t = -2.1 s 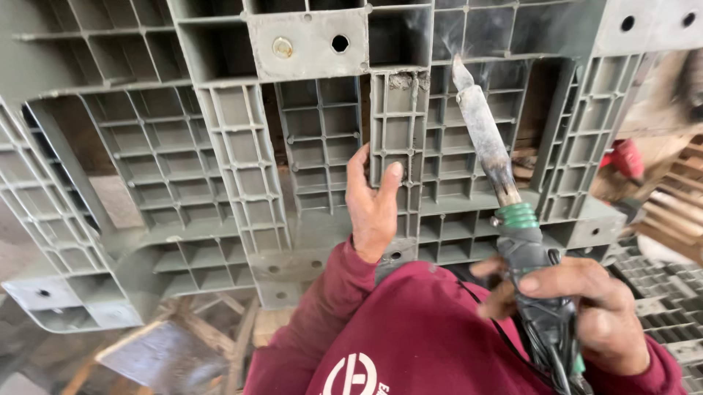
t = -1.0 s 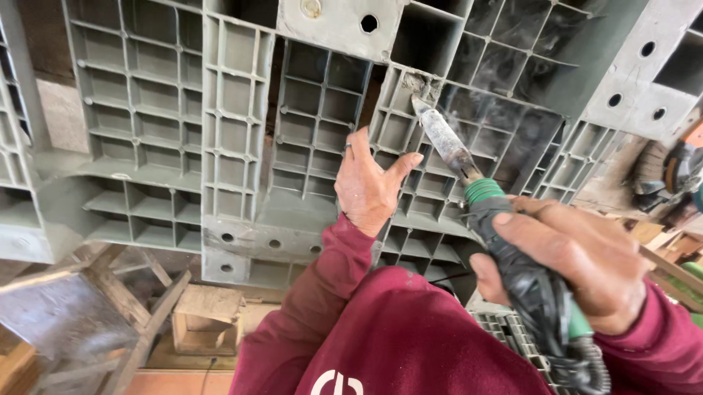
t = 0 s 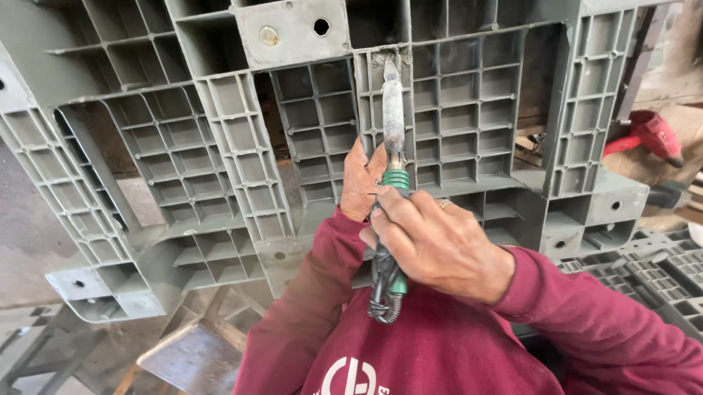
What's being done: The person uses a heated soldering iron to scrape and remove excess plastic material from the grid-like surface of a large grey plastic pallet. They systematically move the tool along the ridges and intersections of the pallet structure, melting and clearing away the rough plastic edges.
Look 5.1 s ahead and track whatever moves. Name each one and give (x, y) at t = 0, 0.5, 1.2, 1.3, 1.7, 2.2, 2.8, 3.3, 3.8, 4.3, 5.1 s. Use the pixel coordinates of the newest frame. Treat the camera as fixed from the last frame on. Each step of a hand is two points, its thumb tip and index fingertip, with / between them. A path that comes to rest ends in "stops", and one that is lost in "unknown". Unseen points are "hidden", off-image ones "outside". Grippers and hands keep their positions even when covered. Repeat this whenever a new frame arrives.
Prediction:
green-handled soldering iron: (395, 179) (380, 181) (401, 180) (402, 181) (405, 184) (401, 194) (413, 192) (494, 177) (564, 159) (505, 189) (489, 201)
left hand: (390, 144)/(391, 136) (364, 165)/(370, 139) (397, 150)/(402, 154) (396, 154)/(400, 160) (404, 168)/(404, 157) (397, 157)/(401, 160) (397, 159)/(403, 156) (400, 161)/(403, 152) (419, 143)/(407, 137) (398, 142)/(396, 152) (402, 146)/(389, 141)
right hand: (370, 235)/(384, 213) (351, 227)/(363, 214) (361, 236)/(391, 211) (362, 239)/(394, 211) (370, 247)/(395, 217) (367, 248)/(384, 227) (381, 246)/(403, 228) (485, 233)/(518, 215) (567, 210)/(594, 192) (499, 240)/(514, 224) (499, 278)/(496, 255)

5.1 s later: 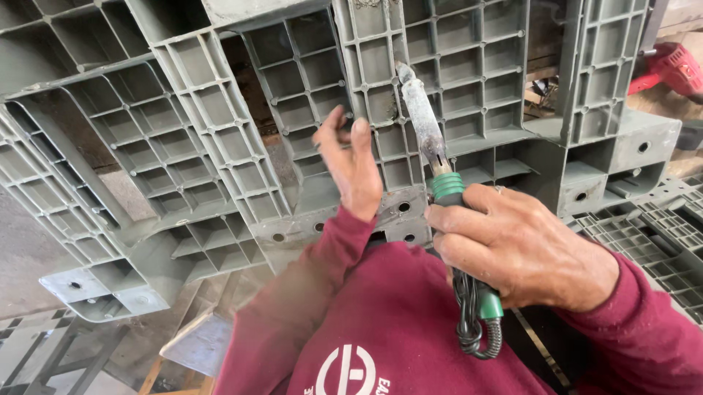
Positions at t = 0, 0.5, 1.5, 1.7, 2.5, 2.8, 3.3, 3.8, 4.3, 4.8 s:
green-handled soldering iron: (447, 185) (444, 195) (446, 187) (446, 186) (447, 189) (460, 171) (465, 202) (441, 199) (450, 196) (450, 200)
left hand: (358, 125)/(347, 119) (425, 197)/(458, 218) (432, 202)/(458, 226) (427, 205)/(459, 223) (427, 210)/(459, 229) (442, 196)/(474, 218) (446, 225)/(477, 242) (420, 218)/(448, 224) (423, 215)/(457, 234) (428, 221)/(455, 242)
right hand: (460, 268)/(454, 246) (440, 280)/(442, 243) (448, 258)/(449, 216) (462, 256)/(447, 214) (462, 264)/(448, 223) (482, 268)/(457, 205) (486, 279)/(468, 239) (445, 264)/(449, 231) (453, 269)/(450, 225) (456, 266)/(450, 235)

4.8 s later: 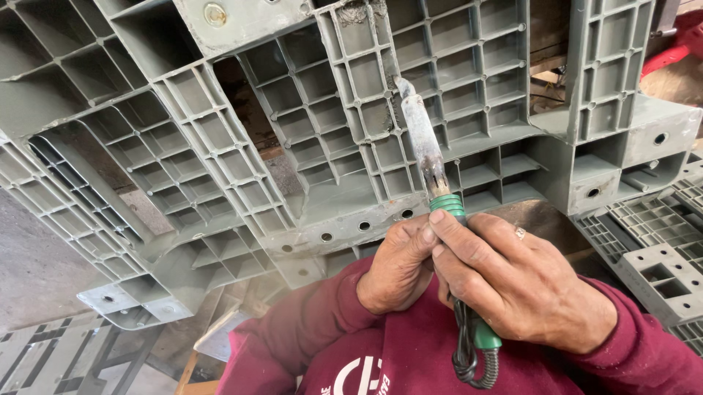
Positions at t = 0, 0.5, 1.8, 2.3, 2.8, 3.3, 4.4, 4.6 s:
green-handled soldering iron: (446, 205) (447, 202) (468, 148) (465, 189) (457, 183) (460, 182) (471, 200) (471, 197)
left hand: (427, 226)/(457, 246) (432, 222)/(459, 235) (456, 182)/(492, 198) (461, 210)/(473, 216) (444, 204)/(460, 213) (443, 205)/(474, 200) (458, 217)/(478, 218) (457, 217)/(475, 215)
right hand: (453, 273)/(441, 242) (449, 269)/(447, 240) (499, 224)/(480, 185) (460, 235)/(480, 218) (454, 235)/(463, 214) (475, 254)/(457, 220) (460, 251)/(477, 231) (457, 248)/(476, 232)

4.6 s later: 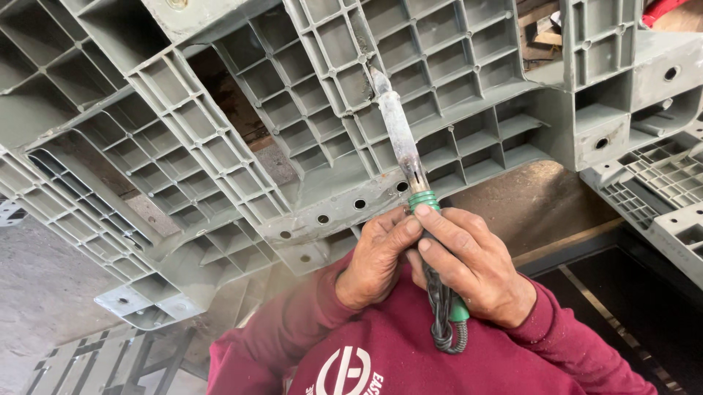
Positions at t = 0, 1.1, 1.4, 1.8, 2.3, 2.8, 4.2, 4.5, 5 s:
green-handled soldering iron: (423, 202) (425, 194) (425, 193) (425, 193) (427, 195) (427, 199) (426, 200) (427, 200) (438, 207)
left hand: (413, 221)/(432, 217) (415, 213)/(435, 219) (415, 211)/(435, 219) (414, 212)/(432, 220) (414, 218)/(440, 216) (416, 219)/(440, 219) (414, 220)/(436, 223) (415, 220)/(443, 217) (427, 228)/(454, 230)
right hand: (413, 253)/(424, 239) (423, 249)/(427, 231) (422, 247)/(426, 228) (421, 247)/(426, 230) (437, 271)/(427, 236) (429, 261)/(425, 237) (433, 265)/(426, 242) (433, 269)/(428, 243) (440, 266)/(435, 246)

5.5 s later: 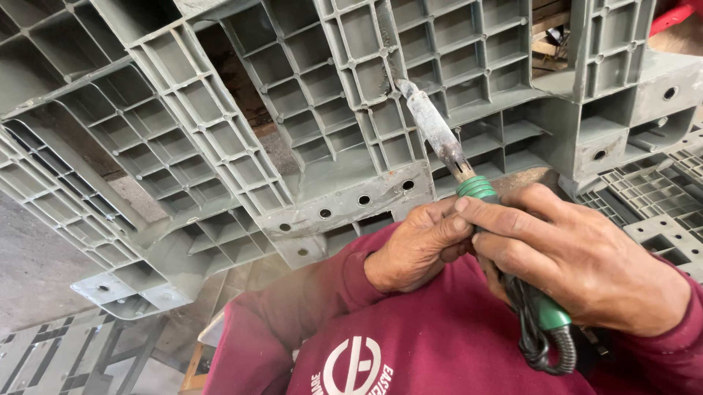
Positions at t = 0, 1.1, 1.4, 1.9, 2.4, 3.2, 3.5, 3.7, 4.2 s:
green-handled soldering iron: (476, 190) (433, 172) (448, 178) (430, 159) (442, 169) (447, 160) (452, 158) (451, 161) (446, 166)
left hand: (461, 218)/(487, 219) (435, 204)/(441, 198) (477, 219)/(453, 211) (430, 201)/(401, 194) (455, 200)/(411, 174) (442, 208)/(416, 201) (447, 202)/(420, 197) (444, 199)/(418, 195) (454, 204)/(407, 176)
right hand: (501, 276)/(486, 239) (473, 232)/(474, 178) (493, 124)/(494, 94) (492, 120)/(484, 112) stops

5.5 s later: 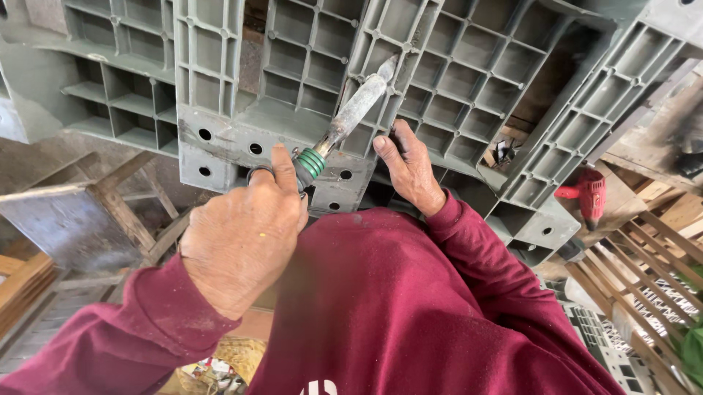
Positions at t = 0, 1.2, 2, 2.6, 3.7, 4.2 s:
green-handled soldering iron: (310, 163) (316, 157) (311, 151) (302, 146) (281, 156) (358, 204)
left hand: (291, 198)/(271, 149) (306, 201)/(282, 149) (273, 169)/(266, 140) (245, 163)/(225, 156) (274, 232)/(263, 138) (269, 109)/(263, 74)
right hand: (377, 141)/(375, 133) (385, 142)/(383, 137) (385, 141)/(383, 134) (385, 141)/(385, 143) (301, 195)/(291, 167) (338, 212)/(352, 196)

